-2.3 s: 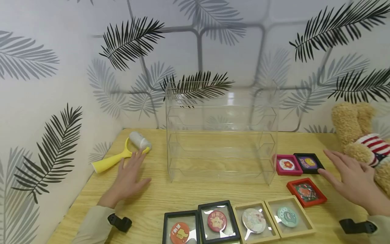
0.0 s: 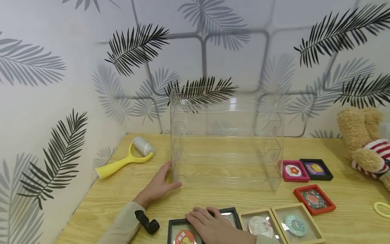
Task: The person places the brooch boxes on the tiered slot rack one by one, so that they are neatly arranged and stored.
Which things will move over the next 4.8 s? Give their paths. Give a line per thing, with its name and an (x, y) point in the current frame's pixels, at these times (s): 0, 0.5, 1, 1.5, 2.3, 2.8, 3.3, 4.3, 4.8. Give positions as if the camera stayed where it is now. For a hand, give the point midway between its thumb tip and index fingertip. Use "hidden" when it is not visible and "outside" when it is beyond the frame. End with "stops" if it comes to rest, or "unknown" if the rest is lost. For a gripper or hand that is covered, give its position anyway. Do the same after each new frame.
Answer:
black frame box with orange thumbs-up brooch: (185, 236) (185, 236) (184, 235) (195, 208) (210, 108) (207, 84) (202, 94) stops
right hand: (189, 223) (189, 224) (188, 219) (200, 200) (217, 96) (216, 77) (215, 84) (231, 156) (227, 202)

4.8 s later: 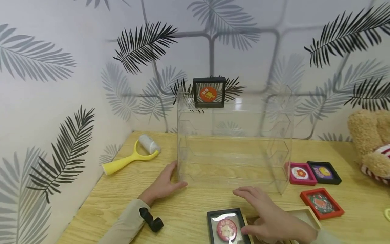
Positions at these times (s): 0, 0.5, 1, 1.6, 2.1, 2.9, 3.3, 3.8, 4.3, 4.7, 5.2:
black frame box with red star brooch: (227, 229) (230, 230) (227, 227) (232, 209) (244, 178) (265, 81) (254, 78) (253, 92) stops
right hand: (232, 202) (230, 216) (226, 216) (236, 193) (253, 162) (272, 76) (260, 73) (260, 82) (271, 83) (273, 111) (266, 150)

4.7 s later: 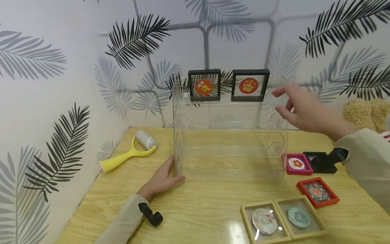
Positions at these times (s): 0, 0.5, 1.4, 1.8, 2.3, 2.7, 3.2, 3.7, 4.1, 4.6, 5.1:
beige frame box with white patterned brooch: (265, 222) (265, 222) (265, 222) (268, 224) (266, 222) (260, 211) (231, 163) (213, 108) (208, 101) (204, 115) (204, 114)
right hand: (268, 104) (262, 143) (263, 205) (264, 214) (262, 211) (258, 194) (234, 147) (223, 102) (216, 98) (211, 108) (230, 113)

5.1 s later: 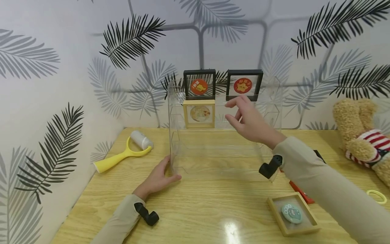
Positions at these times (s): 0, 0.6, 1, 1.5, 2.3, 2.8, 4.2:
beige frame box with teal brooch: (293, 213) (293, 213) (293, 213) (293, 213) (293, 214) (279, 211) (239, 130)
right hand: (224, 113) (261, 141) (273, 157) (278, 182) (289, 205) (277, 201) (248, 123)

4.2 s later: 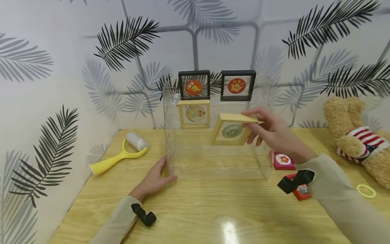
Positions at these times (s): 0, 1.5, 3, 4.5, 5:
beige frame box with teal brooch: (233, 129) (235, 113) stops
small pink box with red flower brooch: (284, 160) (284, 160) (284, 159) (305, 138) (241, 149)
right hand: (242, 122) (258, 113) (280, 155) (305, 133) (248, 142)

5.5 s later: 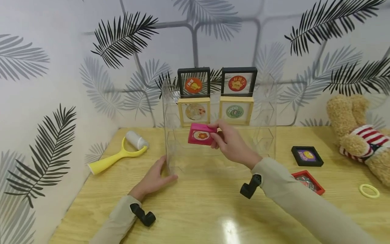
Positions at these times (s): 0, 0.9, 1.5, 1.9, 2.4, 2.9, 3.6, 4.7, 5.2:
small pink box with red flower brooch: (202, 134) (195, 141) stops
small black box with purple and yellow brooch: (307, 156) (307, 156) (307, 156) (307, 156) (307, 156) (307, 156) (309, 150) (264, 129) (232, 136)
right hand: (209, 131) (212, 140) (250, 152) (290, 144) (300, 150) (302, 153) (303, 150) (263, 122) (235, 130)

